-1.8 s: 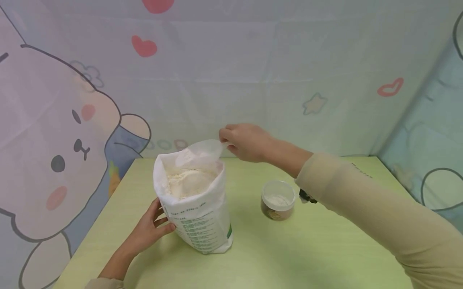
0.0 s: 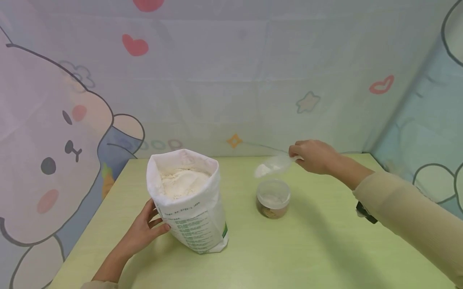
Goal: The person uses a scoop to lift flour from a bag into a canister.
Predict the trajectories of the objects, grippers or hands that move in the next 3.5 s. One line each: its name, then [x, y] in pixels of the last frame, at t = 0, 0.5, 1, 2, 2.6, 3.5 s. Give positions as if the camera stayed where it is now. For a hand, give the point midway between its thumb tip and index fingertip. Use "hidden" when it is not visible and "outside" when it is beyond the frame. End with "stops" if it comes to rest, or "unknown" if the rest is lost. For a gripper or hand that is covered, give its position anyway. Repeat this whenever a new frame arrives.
translucent plastic scoop: [276, 165] [283, 169] [284, 168] [283, 172] [288, 172] [281, 158]
right hand: [289, 160] [294, 159] [291, 154] [288, 156] [298, 160] [295, 152]

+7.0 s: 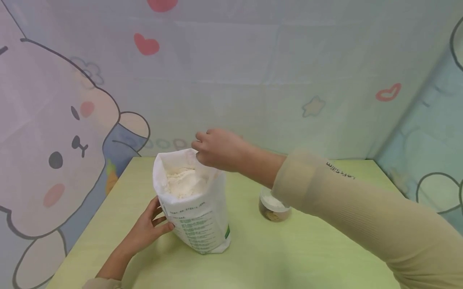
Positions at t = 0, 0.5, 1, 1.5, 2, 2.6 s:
right hand: [211, 152] [215, 156] [215, 163] [212, 165] [218, 159] [224, 159]

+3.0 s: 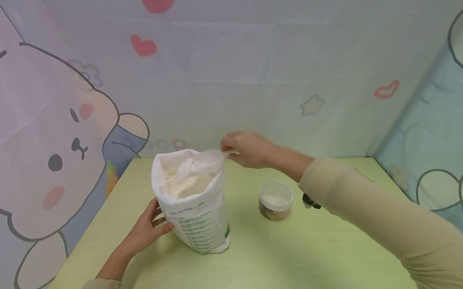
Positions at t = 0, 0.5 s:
translucent plastic scoop: [203, 163] [217, 152]
right hand: [226, 155] [239, 146]

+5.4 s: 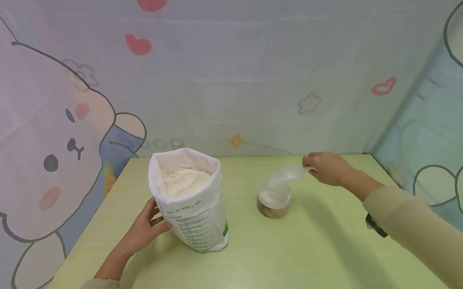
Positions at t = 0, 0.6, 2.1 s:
translucent plastic scoop: [288, 175] [286, 173] [239, 126]
right hand: [302, 169] [301, 170] [261, 121]

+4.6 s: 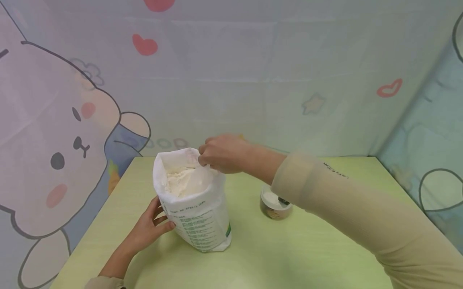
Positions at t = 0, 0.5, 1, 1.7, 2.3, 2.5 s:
right hand: [211, 164] [208, 170] [209, 170] [216, 159] [225, 157] [226, 157]

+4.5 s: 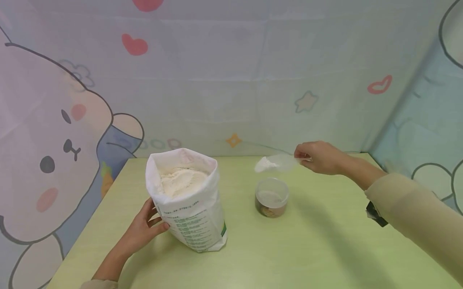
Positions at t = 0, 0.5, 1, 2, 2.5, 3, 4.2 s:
translucent plastic scoop: [278, 164] [287, 170] [290, 170] [284, 170] [282, 172] [283, 170] [280, 164]

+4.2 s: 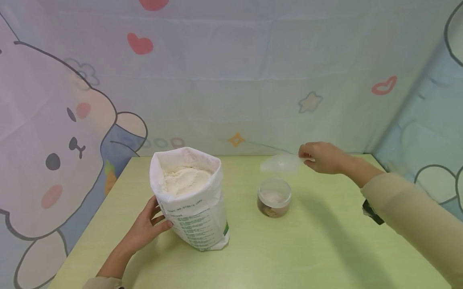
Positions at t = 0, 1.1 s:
translucent plastic scoop: [283, 165] [240, 127]
right hand: [298, 161] [261, 121]

